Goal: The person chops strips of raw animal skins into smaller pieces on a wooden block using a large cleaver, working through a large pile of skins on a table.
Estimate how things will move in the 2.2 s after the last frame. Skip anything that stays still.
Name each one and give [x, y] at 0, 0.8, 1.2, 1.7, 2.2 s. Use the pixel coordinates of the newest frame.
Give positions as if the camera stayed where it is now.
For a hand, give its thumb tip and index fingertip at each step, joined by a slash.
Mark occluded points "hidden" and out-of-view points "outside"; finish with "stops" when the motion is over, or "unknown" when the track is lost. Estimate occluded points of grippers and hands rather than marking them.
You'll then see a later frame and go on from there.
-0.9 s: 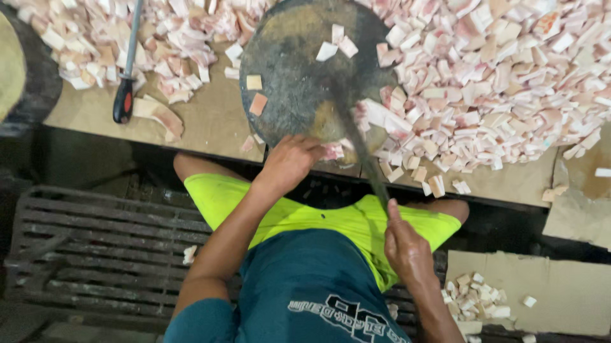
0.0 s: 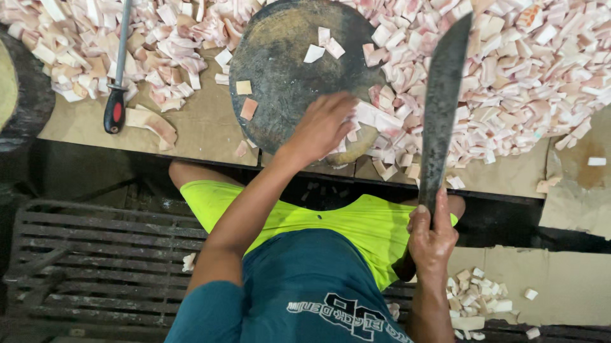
large dark cleaver: [441, 114] [365, 146] [382, 131] [361, 140] [383, 136]
long white-pink skin strip: [376, 117] [279, 82] [339, 136] [337, 145] [338, 147]
small pink skin piece: [344, 141] [371, 122] hidden hidden hidden
left hand: [352, 126]/[356, 101] [276, 82]/[281, 76] [323, 150]/[325, 131] [317, 151]/[329, 136] [319, 151]/[320, 145]
right hand: [422, 210]/[440, 188] [393, 222]/[394, 194] [395, 201]/[403, 179] [390, 215]/[394, 192] [394, 212]/[404, 193]

